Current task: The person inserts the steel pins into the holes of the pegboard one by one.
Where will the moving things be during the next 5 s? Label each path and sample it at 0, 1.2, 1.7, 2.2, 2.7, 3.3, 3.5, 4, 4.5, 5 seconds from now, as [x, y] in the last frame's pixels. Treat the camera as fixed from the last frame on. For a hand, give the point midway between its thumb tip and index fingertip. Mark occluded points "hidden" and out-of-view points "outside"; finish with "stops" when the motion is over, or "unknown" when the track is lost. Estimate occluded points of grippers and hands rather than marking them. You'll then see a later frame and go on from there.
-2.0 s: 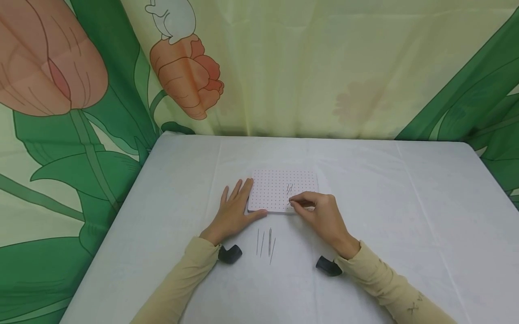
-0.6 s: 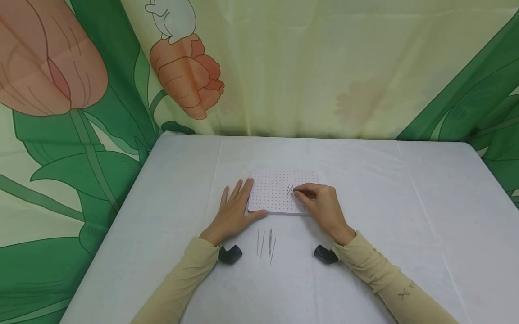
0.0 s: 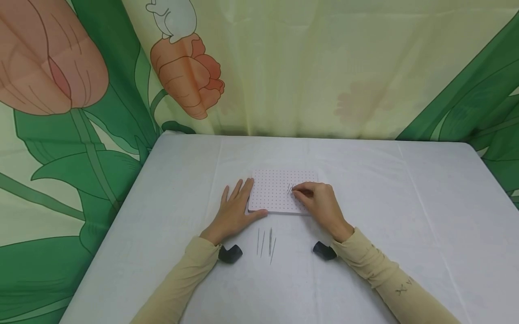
right hand: [296, 194] [289, 212] [276, 231] [271, 243] [272, 245] [272, 238] stops

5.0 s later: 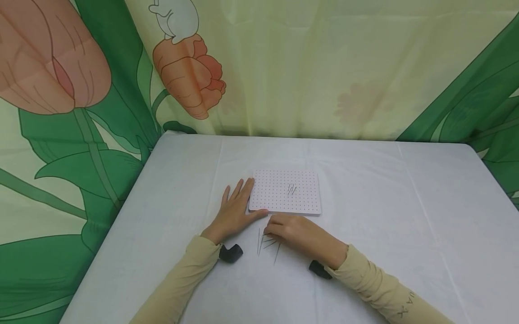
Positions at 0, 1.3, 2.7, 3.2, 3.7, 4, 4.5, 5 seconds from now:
steel pin: [266, 234] [280, 215] [291, 194] stops
right hand: [270, 237] [284, 218] [294, 197] [295, 197] [293, 197] [292, 197] [296, 196] [293, 205]

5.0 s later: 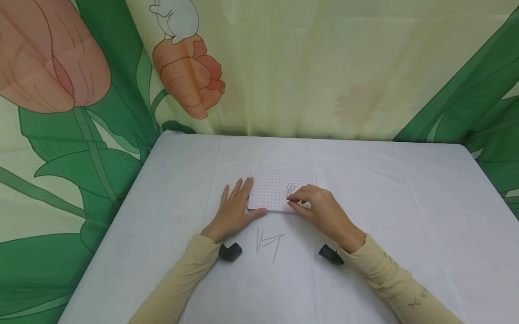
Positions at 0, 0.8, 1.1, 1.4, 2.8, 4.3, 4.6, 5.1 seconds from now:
steel pin: [272, 241] [272, 241] [272, 241] [270, 241] [266, 230] [286, 208] [290, 202] [293, 197]
right hand: [291, 204] [275, 234] [274, 241] [276, 240] [273, 232] [290, 210] [294, 206] [298, 199]

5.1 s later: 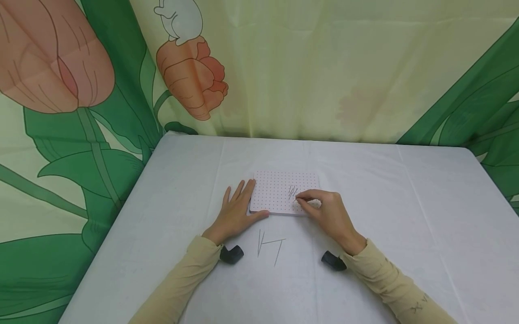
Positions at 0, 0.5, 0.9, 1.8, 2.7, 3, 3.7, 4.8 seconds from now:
right hand: [300, 201] [299, 199] [299, 199] [300, 202] [287, 219] [279, 228] [274, 245] [277, 241]

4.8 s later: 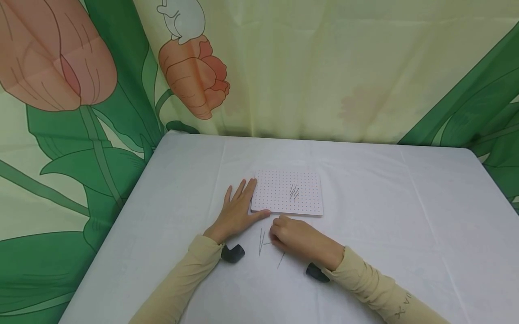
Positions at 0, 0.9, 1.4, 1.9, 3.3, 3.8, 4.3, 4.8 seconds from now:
steel pin: [270, 243] [270, 235] [278, 223] [286, 214] [292, 199] stops
right hand: [278, 240] [274, 235] [281, 227] [290, 218] [296, 202] [295, 202] [297, 202] [297, 210]

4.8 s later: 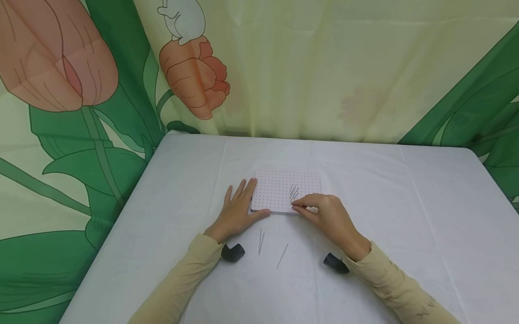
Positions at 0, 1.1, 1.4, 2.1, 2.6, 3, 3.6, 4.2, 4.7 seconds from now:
right hand: [297, 209] [283, 251] [283, 259] [283, 255] [282, 253] [283, 247] [283, 245] [289, 249] [293, 249]

